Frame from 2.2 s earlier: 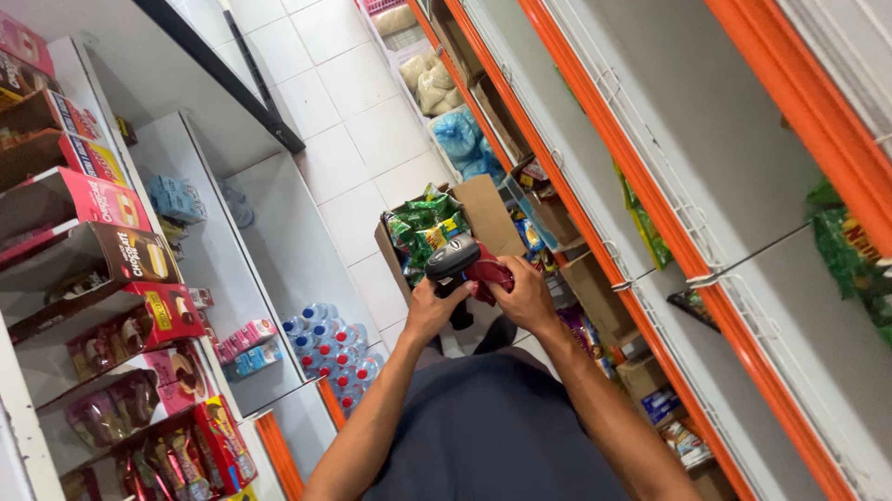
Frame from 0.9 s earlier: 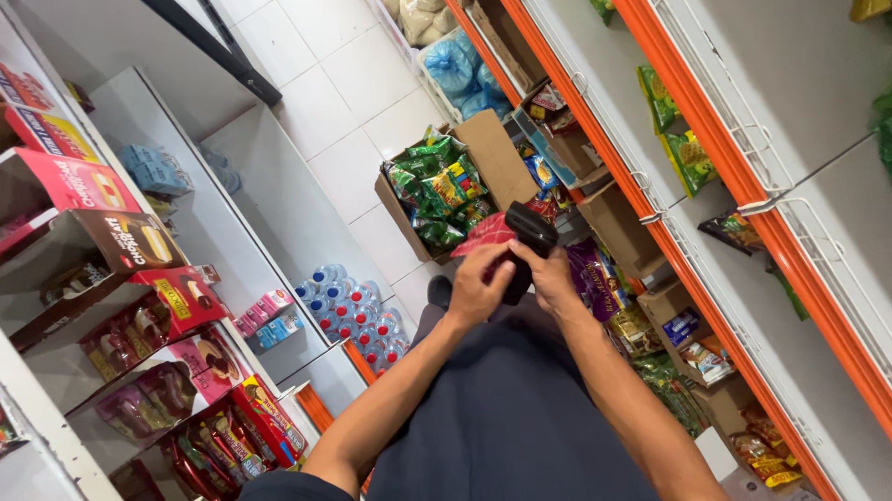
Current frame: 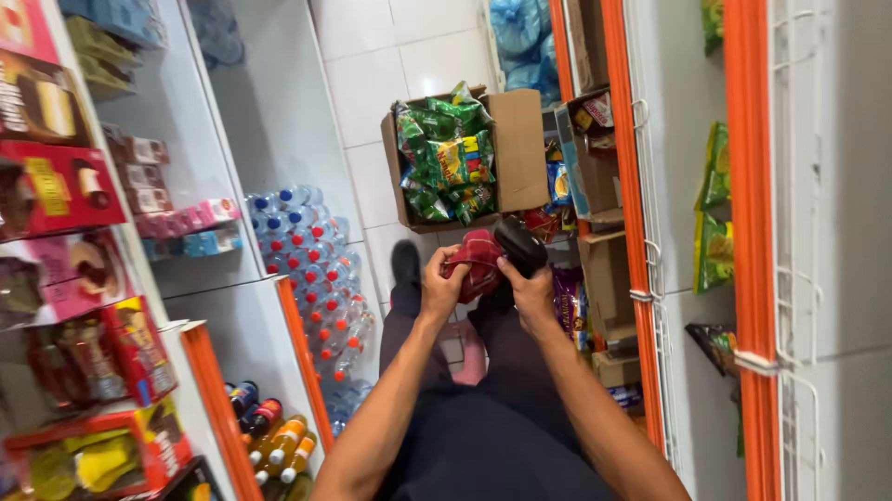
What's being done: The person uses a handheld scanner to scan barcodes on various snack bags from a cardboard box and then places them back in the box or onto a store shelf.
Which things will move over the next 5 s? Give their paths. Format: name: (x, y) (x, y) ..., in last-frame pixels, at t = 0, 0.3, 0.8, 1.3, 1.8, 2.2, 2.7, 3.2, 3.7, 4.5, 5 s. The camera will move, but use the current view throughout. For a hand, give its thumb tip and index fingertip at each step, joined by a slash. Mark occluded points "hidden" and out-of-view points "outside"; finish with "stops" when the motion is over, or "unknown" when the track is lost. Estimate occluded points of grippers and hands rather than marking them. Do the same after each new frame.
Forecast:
black handheld barcode scanner: (520, 246) (525, 228) (539, 178) (538, 190) (535, 251) (546, 318) (546, 339) (553, 344) (504, 349) (483, 361) (505, 344)
red checked cloth: (477, 262) (490, 243) (522, 158) (532, 172) (517, 206) stops
green and yellow Miko snack bag: (460, 160) (460, 160) (460, 160) (484, 144) (488, 244) (496, 315) (493, 346) (494, 364) (471, 331) (472, 329) (473, 337)
left hand: (467, 263)/(463, 250) (485, 243)/(483, 233) (496, 203)/(501, 187) (474, 167)/(476, 143) (475, 256)/(473, 226) (481, 314)/(484, 290) (469, 332)/(480, 307) (481, 366)/(486, 321) (467, 340)/(460, 285) (472, 337)/(469, 288) (472, 336)/(467, 295)
right hand: (498, 262)/(506, 247) (502, 245)/(508, 230) (526, 183)/(548, 177) (523, 196)/(534, 190) (509, 263)/(522, 248) (513, 326)/(525, 314) (511, 345)/(529, 329) (516, 349)/(537, 334) (486, 365)/(497, 351) (467, 375)/(481, 354) (483, 360)/(489, 352)

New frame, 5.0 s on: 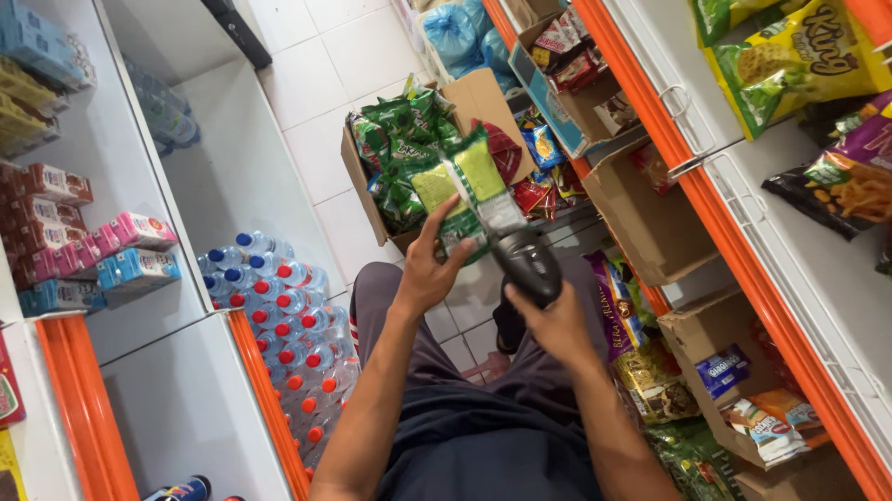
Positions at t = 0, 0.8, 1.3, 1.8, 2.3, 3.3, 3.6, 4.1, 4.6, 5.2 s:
black handheld barcode scanner: (528, 266) (744, 319) outside outside outside (513, 205) (493, 199) (493, 199) (518, 197) (571, 218)
green and yellow Miko snack bag: (466, 196) (740, 278) hidden hidden hidden hidden hidden hidden hidden hidden
green Zakzaku snack bag: (399, 203) (399, 203) (399, 203) (399, 203) (399, 203) (399, 203) (399, 203) (409, 195) (467, 215) (492, 243)
left hand: (479, 248)/(454, 194) (645, 318)/(656, 255) outside outside outside (463, 221)/(457, 207) (450, 210)/(436, 172) (432, 193)/(414, 190) (457, 225)/(430, 183) (487, 252)/(473, 219)
right hand: (508, 293)/(514, 286) (687, 320)/(715, 299) outside outside outside (497, 216)/(498, 210) (480, 212)/(482, 207) (479, 211)/(479, 207) (490, 218)/(501, 194) (537, 241)/(545, 213)

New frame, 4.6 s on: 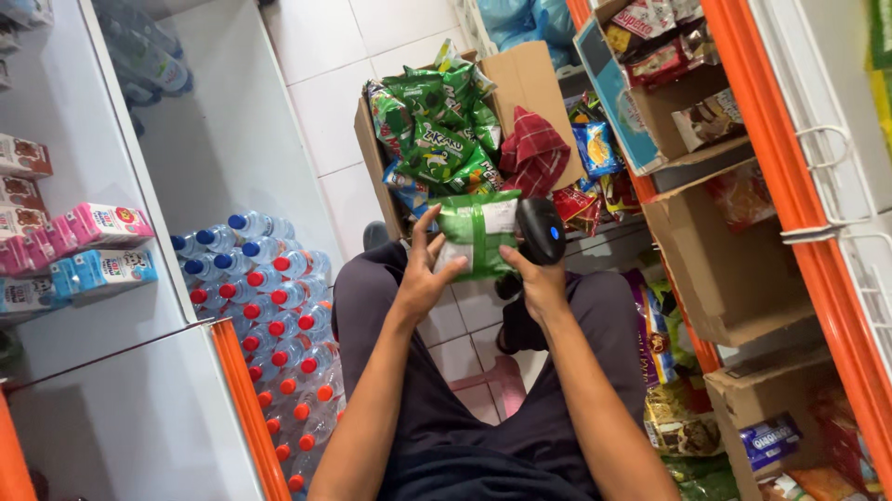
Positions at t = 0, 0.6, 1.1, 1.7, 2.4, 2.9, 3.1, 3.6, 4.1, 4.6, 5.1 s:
black handheld barcode scanner: (539, 231) (603, 288) (624, 296) (629, 298) (565, 344) (610, 333) (634, 318) (837, 434) outside hidden (871, 404)
green Zakzaku snack bag: (475, 235) (503, 292) (514, 287) (512, 286) (490, 237) (504, 260) (532, 299) (717, 304) outside outside outside
left hand: (463, 261)/(437, 205) (494, 317)/(483, 271) (537, 331)/(497, 268) (521, 296)/(509, 281) (494, 243)/(475, 228) (507, 277)/(487, 256) (548, 366)/(529, 330) (701, 376)/(713, 252) unknown
right hand: (503, 252)/(519, 223) (557, 309)/(571, 274) (575, 301)/(587, 285) (579, 308)/(587, 297) (529, 362)/(539, 356) (572, 335)/(567, 315) (607, 326)/(601, 303) (748, 414)/(795, 394) outside outside (782, 401)/(807, 375)

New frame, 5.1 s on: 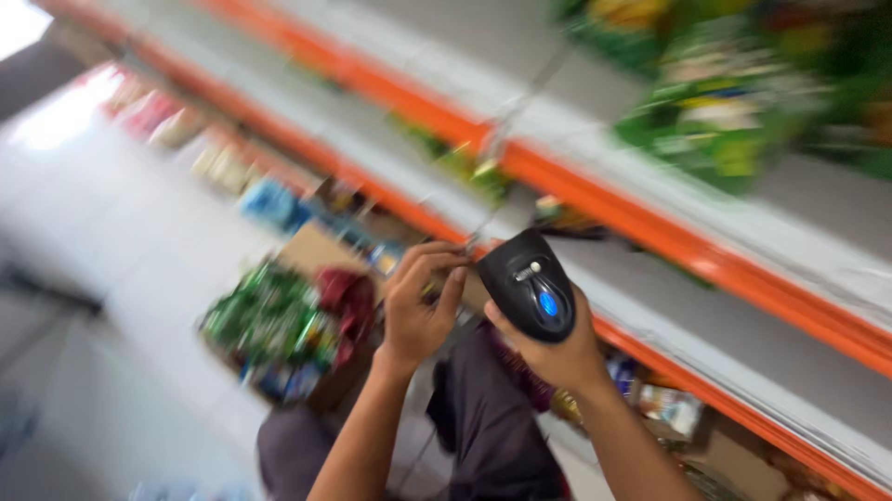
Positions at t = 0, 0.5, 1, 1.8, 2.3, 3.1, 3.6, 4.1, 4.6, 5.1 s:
black handheld barcode scanner: (527, 287) (398, 323) (389, 314) (434, 343) (499, 348) (512, 369) (481, 389) (561, 336) (646, 358) (842, 292)
green Maxi Corn snack bag: (328, 315) (328, 315) (340, 305) (377, 334) (430, 341) (439, 308) (447, 302) (482, 338) (540, 294) (810, 145)
left hand: (461, 269)/(460, 254) (338, 340)/(330, 337) (333, 314)/(323, 318) (399, 361)/(370, 335) (418, 370)/(424, 352) (455, 362)/(424, 306) (467, 348)/(438, 296) (463, 376)/(455, 336) (542, 352)/(515, 288) (723, 188)/(711, 130)
right hand: (489, 314)/(501, 293) (387, 338)/(387, 332) (378, 328)/(378, 324) (410, 363)/(417, 348) (471, 369)/(478, 348) (488, 396)/(500, 353) (462, 424)/(467, 403) (521, 368)/(537, 316) (594, 387)/(627, 319) (756, 310)/(783, 260)

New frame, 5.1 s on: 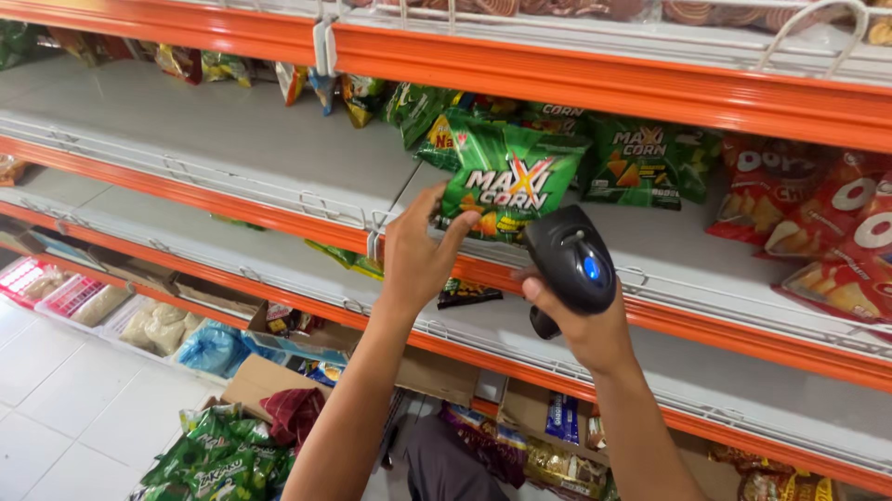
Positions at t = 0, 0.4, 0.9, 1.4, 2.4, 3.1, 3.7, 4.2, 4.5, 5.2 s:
black handheld barcode scanner: (571, 260) (570, 246) (534, 268) (379, 381) (342, 415) (372, 406) (372, 413) (401, 395) (405, 453) (450, 382)
green Maxi Corn snack bag: (510, 178) (512, 186) (518, 191) hidden hidden hidden hidden hidden hidden (553, 201)
green Zakzaku snack bag: (230, 470) (230, 470) (230, 470) (230, 470) (253, 414) (320, 442) (311, 468) (296, 436) (326, 398) (385, 415)
left hand: (477, 214)/(457, 183) (487, 211)/(469, 199) (489, 201)/(465, 181) (349, 409)/(342, 395) (260, 434)/(237, 441) (314, 464)/(306, 451) outside/(273, 495) (340, 478)/(290, 447) (367, 442)/(324, 406) (375, 455)/(366, 427)
right hand: (529, 287)/(538, 251) (534, 272)/(536, 255) (494, 289)/(523, 235) (362, 405)/(359, 394) (334, 434)/(333, 432) (350, 440)/(358, 425) (359, 453)/(356, 430) (380, 422)/(385, 412) (400, 491)/(403, 478) (430, 413)/(432, 388)

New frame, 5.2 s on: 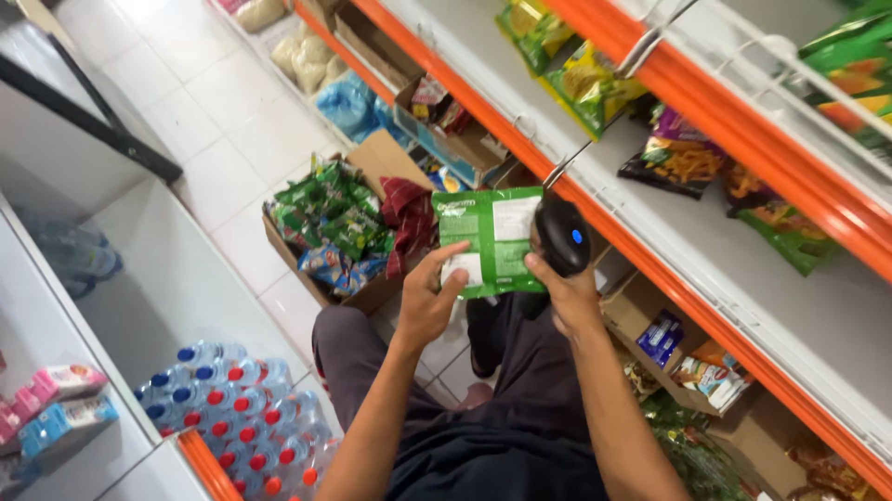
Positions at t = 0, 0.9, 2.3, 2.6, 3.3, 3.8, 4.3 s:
black handheld barcode scanner: (562, 237) (849, 254) (797, 185) (563, 225) (446, 255) (444, 240) (433, 225)
green Zakzaku snack bag: (489, 242) (867, 131) outside outside hidden hidden hidden
small green snack bag: (348, 231) (348, 231) (348, 231) (348, 231) (348, 231) (366, 199) (358, 205)
left hand: (464, 271)/(463, 243) (710, 153)/(705, 92) (799, 49)/outside (525, 181)/(521, 160) (380, 238)/(365, 230) (384, 229)/(364, 225) (393, 249)/(371, 226)
right hand: (528, 257)/(538, 235) (749, 265)/(799, 214) (733, 180)/(812, 136) (533, 233)/(559, 198) (435, 274)/(438, 273) (433, 255)/(435, 251) (413, 241)/(416, 229)

